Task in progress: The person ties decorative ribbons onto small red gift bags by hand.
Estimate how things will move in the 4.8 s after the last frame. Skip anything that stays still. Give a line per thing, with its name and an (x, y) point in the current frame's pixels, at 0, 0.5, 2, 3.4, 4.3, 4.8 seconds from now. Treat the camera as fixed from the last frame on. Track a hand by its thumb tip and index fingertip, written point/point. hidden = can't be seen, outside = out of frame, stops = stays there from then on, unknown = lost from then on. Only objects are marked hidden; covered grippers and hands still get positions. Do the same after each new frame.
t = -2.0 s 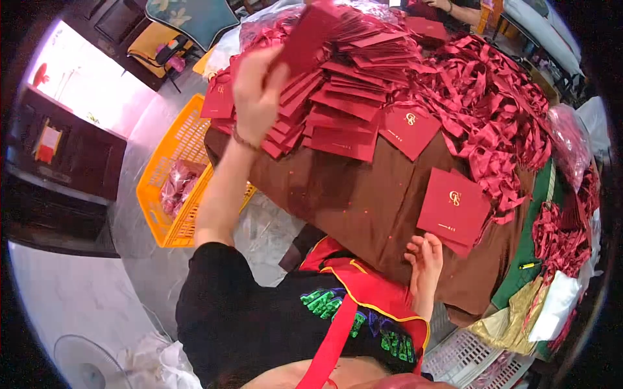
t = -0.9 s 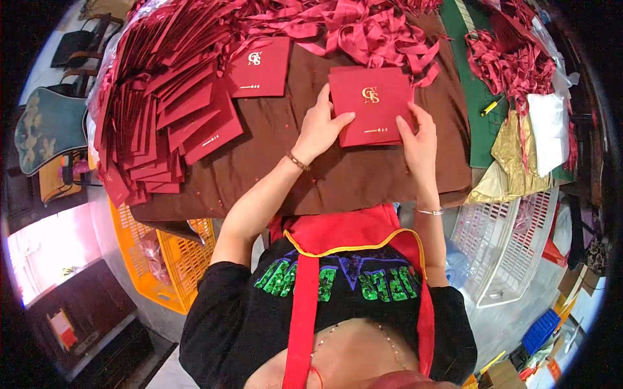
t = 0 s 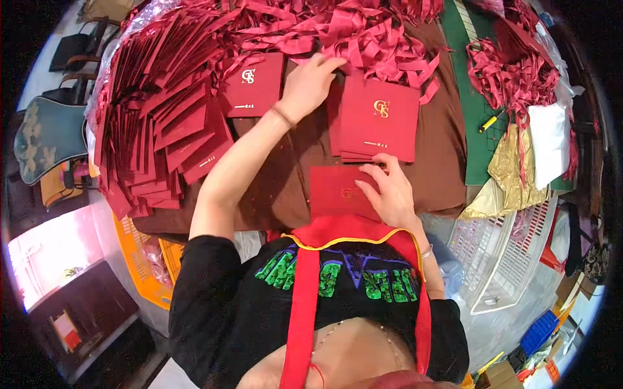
red gift bag with gold logo: (345, 194) (341, 197) (339, 202) (332, 205) (331, 209) (317, 221)
red satin ribbon: hidden (309, 62) (320, 166) (285, 179) (285, 185) (306, 208)
left hand: (332, 74)/(339, 65) (296, 66)/(293, 62) (305, 166)/(307, 154) (344, 193)/(343, 191) (346, 196)/(350, 179) (339, 188)/(339, 183)
right hand: (362, 184)/(366, 169) (356, 186)/(366, 176) (367, 182)/(369, 179) (356, 195)/(359, 183) (357, 201)/(358, 189) (349, 206)/(350, 198)

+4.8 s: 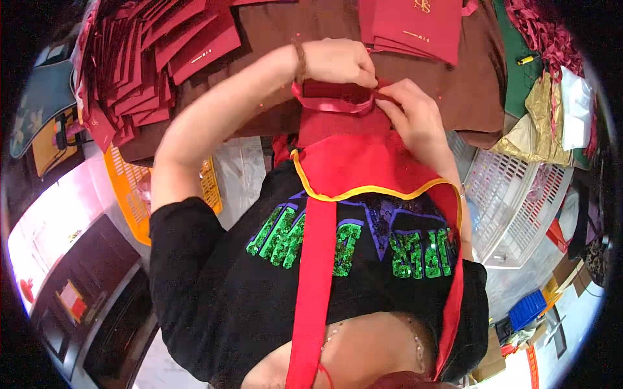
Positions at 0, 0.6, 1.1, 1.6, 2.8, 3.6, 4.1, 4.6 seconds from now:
red satin ribbon: (326, 104) (336, 95) (338, 91) (312, 62) (354, 97) (358, 105) (310, 123) (312, 125)
left hand: (371, 80)/(368, 79) (383, 73)/(380, 75) (370, 63)/(361, 50) (273, 21)/(276, 17) (336, 76)/(337, 72) (342, 79)/(347, 52) (334, 69)/(334, 65) (328, 92)/(327, 88)
right hand: (383, 102)/(384, 92) (384, 105)/(388, 96) (384, 104)/(387, 94) (390, 107)/(393, 98) (358, 72)/(350, 70) (356, 83)/(351, 72) (345, 94)/(347, 81) (341, 103)/(342, 91)

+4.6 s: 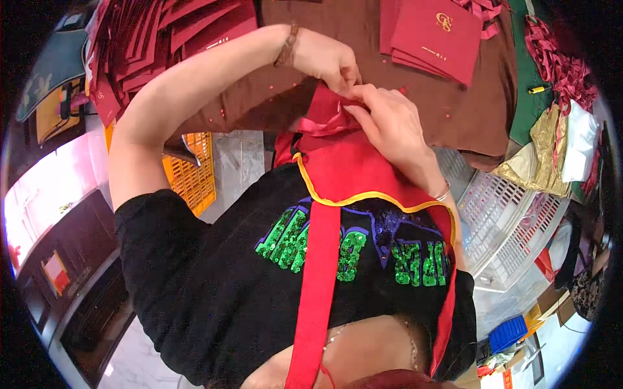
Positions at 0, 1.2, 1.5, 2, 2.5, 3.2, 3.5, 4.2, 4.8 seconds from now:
red gift bag with gold logo: (349, 115) (353, 117) (353, 123) (342, 127) (342, 124) (381, 94) (361, 109) (367, 111) (366, 112)
red satin ribbon: (319, 126) (336, 129) (335, 135) (334, 99) (351, 58) (416, 47) (384, 49) (369, 56) (377, 64)
red satin ribbon: hidden hidden hidden hidden hidden hidden hidden (302, 30) (323, 15)
left hand: (340, 96)/(339, 92) (338, 98)/(332, 93) (338, 98)/(328, 96) (384, 72)/(383, 83) (405, 21)/(392, 38) (339, 79)/(343, 58) outside (278, 53)/(271, 51) (312, 25)/(310, 21)
right hand: (352, 108)/(354, 97) (399, 104)/(408, 89) (372, 145)/(375, 112) (360, 143)/(360, 115) (363, 137)/(357, 120) (454, 94)/(439, 72) (397, 101)/(404, 73) (396, 106)/(404, 83) (407, 101)/(408, 102)

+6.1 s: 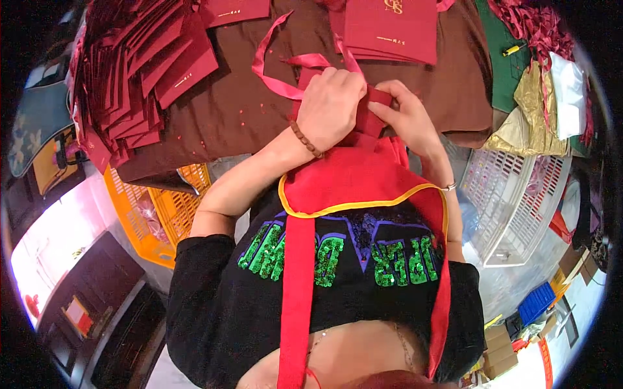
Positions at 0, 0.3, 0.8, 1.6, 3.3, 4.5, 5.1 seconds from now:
red gift bag with gold logo: (349, 112) (340, 110) (339, 114) (330, 125) (337, 115) (338, 122) (339, 126)
red satin ribbon: (329, 60) (328, 63) (341, 50) (345, 59) (319, 51) (323, 55) (324, 57)
red satin ribbon: (271, 78) (274, 77) (270, 67) (290, 117) (281, 94) (342, 106) (348, 112)
left hand: (359, 94)/(357, 91) (368, 108)/(379, 89) (353, 103)/(353, 82) (352, 94)/(347, 95) (232, 104)/(245, 80) (322, 94)/(317, 97) (333, 97)/(322, 100)
right hand: (371, 108)/(371, 95) (369, 107)/(368, 96) (368, 108)/(367, 99) (364, 112)/(363, 100) (347, 76)/(345, 69) (346, 90)/(344, 78) (345, 98)/(340, 83)

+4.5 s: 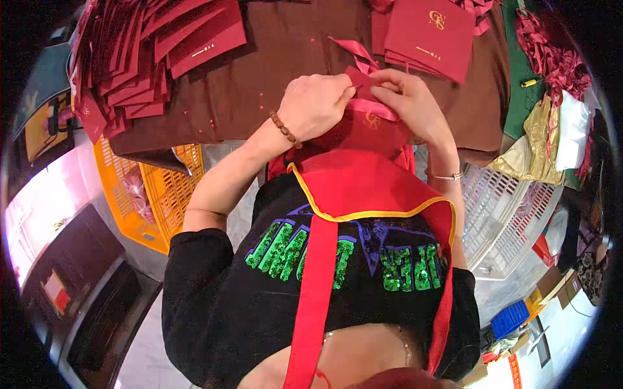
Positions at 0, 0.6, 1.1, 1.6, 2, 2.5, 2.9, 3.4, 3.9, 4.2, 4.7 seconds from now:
red satin ribbon: (356, 52) (357, 53) (361, 51) (364, 47) (365, 47) (365, 48) (364, 48) (361, 45) (365, 51) (363, 41) (344, 58)
red satin ribbon: (368, 106) (374, 113) (373, 110) (379, 112) (379, 111) (380, 115) (377, 115) (377, 113) (377, 120) (379, 110) (348, 100)
left hand: (352, 90)/(343, 92) (362, 95)/(348, 97) (352, 91)/(341, 89) (351, 89)/(351, 86) (354, 89)/(353, 84) (360, 89)/(362, 86) (361, 89)/(363, 85) (356, 89)/(358, 85) (358, 96)/(361, 92) (362, 83)/(364, 80) (336, 92)/(338, 91)
right hand: (375, 91)/(372, 79) (372, 98)/(367, 83) (378, 92)/(373, 79) (381, 89)/(374, 80) (385, 87)/(377, 79) (384, 89)/(376, 82) (380, 92)/(372, 83) (377, 93)/(369, 82) (376, 101)/(370, 85) (377, 92)/(372, 77) (350, 95)/(345, 86)

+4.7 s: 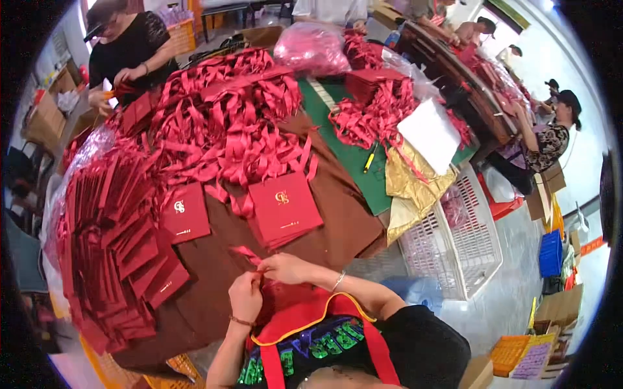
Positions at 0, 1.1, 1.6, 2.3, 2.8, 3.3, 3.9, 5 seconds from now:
red gift bag with gold logo: (284, 292) (271, 294) (270, 303) (270, 297) (265, 273) (249, 268) (64, 156) hidden
red satin ribbon: (247, 255) (261, 256) (263, 265) (261, 269) (259, 242) (239, 231) hidden hidden
red satin ribbon: (265, 280) (253, 290) (257, 286) (254, 281) (238, 217) (218, 210) hidden hidden
left hand: (255, 279)/(256, 278) (252, 282)/(250, 276) (245, 262)/(243, 260) (263, 254)/(265, 259) (205, 239)/(208, 233) (239, 285)/(229, 265) (70, 182)/(60, 165) (236, 206)/(230, 197)
right hand: (264, 276)/(259, 271) (267, 283)/(261, 278) (267, 289)/(261, 283) (284, 294)/(275, 269) (279, 269)/(274, 243) (265, 232)/(261, 231) (272, 252)/(270, 252) (326, 204)/(325, 200)

